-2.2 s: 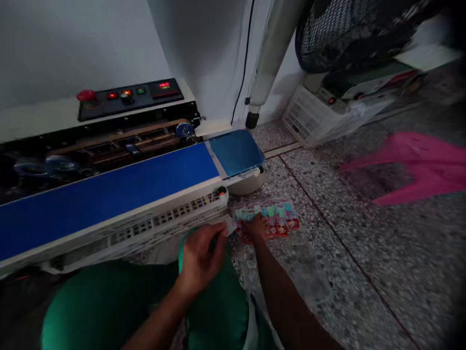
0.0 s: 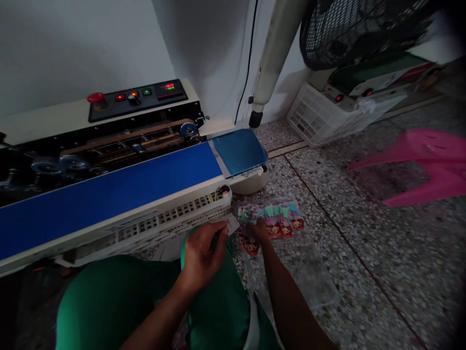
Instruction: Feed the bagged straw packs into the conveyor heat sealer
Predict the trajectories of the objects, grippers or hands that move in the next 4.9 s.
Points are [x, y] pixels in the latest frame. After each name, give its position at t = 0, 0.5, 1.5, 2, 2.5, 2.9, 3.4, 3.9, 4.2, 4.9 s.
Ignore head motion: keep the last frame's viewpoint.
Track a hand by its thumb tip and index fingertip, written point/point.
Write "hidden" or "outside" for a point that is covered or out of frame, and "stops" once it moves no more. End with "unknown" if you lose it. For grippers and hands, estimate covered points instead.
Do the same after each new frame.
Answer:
bunch of bagged straw packs: [249, 233] [271, 209] [173, 141] [120, 155] [117, 171] [123, 170] [116, 166] [120, 164] stops
bagged straw pack: hidden hidden hidden [123, 135] [199, 140] [190, 148] [120, 169] [2, 205] [2, 205] hidden
left hand: [225, 234]/[229, 226] [261, 230]/[254, 187] [186, 167]/[185, 155] [132, 170]/[134, 159] [128, 180]/[133, 179] [136, 177]/[139, 174] [128, 174]/[130, 166] [121, 171]/[121, 161] [123, 171]/[123, 162] [124, 171]/[124, 165]
right hand: [249, 223]/[254, 220] [268, 203]/[281, 186] [172, 154]/[183, 121] [139, 133]/[141, 132] [217, 128]/[220, 130] [202, 134]/[204, 137] [132, 158]/[136, 158] [145, 141]/[146, 145] [152, 140]/[155, 145] [200, 127]/[202, 129]

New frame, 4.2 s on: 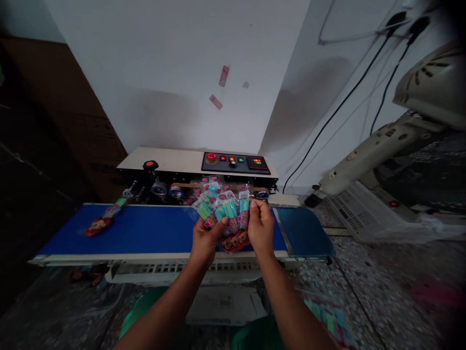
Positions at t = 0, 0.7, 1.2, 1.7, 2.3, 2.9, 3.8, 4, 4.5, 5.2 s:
bagged straw pack: hidden [280, 211] [267, 216] [218, 217] [137, 218] hidden hidden hidden hidden hidden
bagged straw pack: hidden hidden hidden hidden hidden [259, 219] [149, 220] [149, 220] hidden hidden
bagged straw pack: hidden hidden hidden hidden hidden hidden [282, 218] [268, 219] [220, 219] [115, 219]
left hand: [227, 220]/[221, 209] [228, 220]/[220, 210] [229, 222]/[222, 214] [228, 221]/[221, 210] [227, 220]/[219, 209] [229, 221]/[221, 211] [230, 223]/[223, 214] [229, 223]/[223, 214] [230, 222]/[224, 212] [236, 226]/[230, 218]
right hand: [254, 203]/[248, 204] [288, 202]/[283, 202] [275, 203]/[274, 202] [245, 206]/[240, 208] unknown

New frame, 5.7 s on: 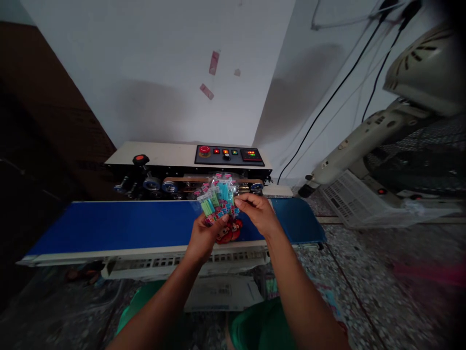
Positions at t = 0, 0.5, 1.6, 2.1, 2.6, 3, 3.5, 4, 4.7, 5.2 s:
bunch of bagged straw packs: [218, 204] [215, 204] [210, 207] [219, 210] [211, 211] [219, 213] hidden hidden hidden hidden
bagged straw pack: [218, 213] [144, 216] hidden hidden hidden hidden hidden hidden hidden hidden
bagged straw pack: hidden [270, 200] [189, 214] [189, 214] hidden hidden hidden hidden hidden hidden
bagged straw pack: hidden hidden hidden [260, 204] [212, 209] [150, 214] [150, 214] hidden hidden hidden
bagged straw pack: hidden hidden hidden hidden [251, 200] [274, 209] [229, 212] [166, 216] [166, 216] hidden
bagged straw pack: hidden hidden hidden hidden hidden hidden [220, 214] [275, 210] [209, 217] [209, 217]
left hand: [228, 217]/[228, 212] [227, 214]/[226, 212] [227, 215]/[223, 212] [231, 218]/[226, 214] [226, 215]/[222, 208] [234, 221]/[228, 213] [234, 222]/[226, 208] [235, 222]/[227, 206] [240, 235]/[241, 227] [325, 344]/[330, 331]
right hand: [237, 202]/[233, 202] [279, 190]/[274, 192] unknown

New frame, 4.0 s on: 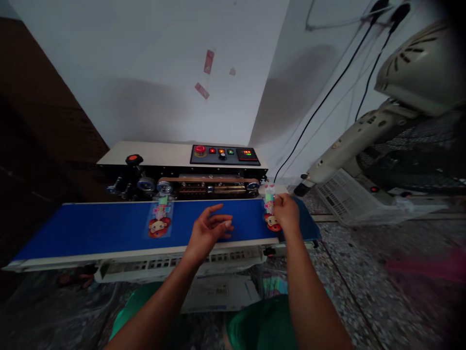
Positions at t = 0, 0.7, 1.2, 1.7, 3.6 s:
bunch of bagged straw packs: [277, 287] [277, 287] [277, 287] [279, 297] [283, 301]
bagged straw pack: [271, 209] [205, 218] [205, 218] hidden hidden
left hand: [231, 222]/[223, 206] [235, 235]/[236, 227] [320, 340]/[325, 328] [307, 316]/[312, 305] [302, 314]/[305, 305]
right hand: [277, 197]/[275, 198] [289, 192]/[282, 193] [345, 325]/[345, 326] [325, 300]/[328, 301] [325, 310]/[323, 306]

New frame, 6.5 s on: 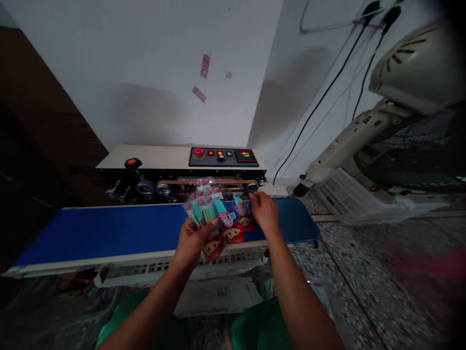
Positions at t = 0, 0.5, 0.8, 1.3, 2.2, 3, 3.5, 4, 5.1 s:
bunch of bagged straw packs: [209, 216] [204, 216] [213, 217] [215, 218] [223, 227] [214, 221] [216, 224] [211, 222] [211, 219]
bagged straw pack: [242, 213] [180, 217] [180, 217] [180, 217] hidden hidden hidden hidden hidden
bagged straw pack: hidden [257, 200] [272, 210] [228, 213] [97, 221] hidden hidden hidden hidden
bagged straw pack: hidden hidden hidden hidden [267, 206] [201, 213] [153, 219] [153, 219] hidden
bagged straw pack: hidden hidden hidden hidden hidden hidden [275, 208] [234, 214] [234, 214]
left hand: [218, 220]/[212, 211] [217, 218]/[211, 213] [225, 223]/[219, 218] [225, 225]/[220, 216] [233, 230]/[228, 223] [225, 223]/[221, 214] [226, 226]/[221, 219] [223, 223]/[218, 213] [223, 221]/[216, 214]
right hand: [253, 194]/[251, 196] [266, 192]/[260, 194] [277, 200]/[275, 202] [231, 205]/[226, 206] [274, 193]/[269, 197] [231, 205]/[227, 208] [281, 196]/[276, 201] [236, 202]/[230, 201] [276, 195]/[275, 198]

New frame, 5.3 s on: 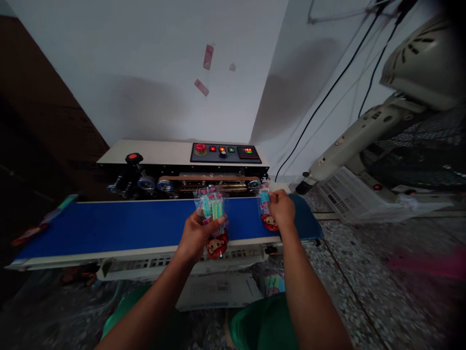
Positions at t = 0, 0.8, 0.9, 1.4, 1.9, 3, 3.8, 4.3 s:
bagged straw pack: [267, 207] [173, 214] [173, 214] [173, 214] hidden hidden hidden hidden
bagged straw pack: hidden [236, 205] [243, 203] [264, 209] [249, 210] [95, 217] hidden hidden
bagged straw pack: hidden hidden hidden hidden hidden hidden [214, 224] [257, 205]
left hand: [225, 219]/[219, 211] [219, 215]/[216, 208] [220, 216]/[218, 209] [224, 218]/[221, 212] [222, 220]/[217, 213] [221, 213]/[218, 209] [209, 205]/[216, 207] [212, 208]/[216, 201]
right hand: [272, 193]/[272, 196] [252, 193]/[245, 197] [262, 193]/[255, 197] [273, 190]/[268, 195] [260, 186]/[260, 189] unknown

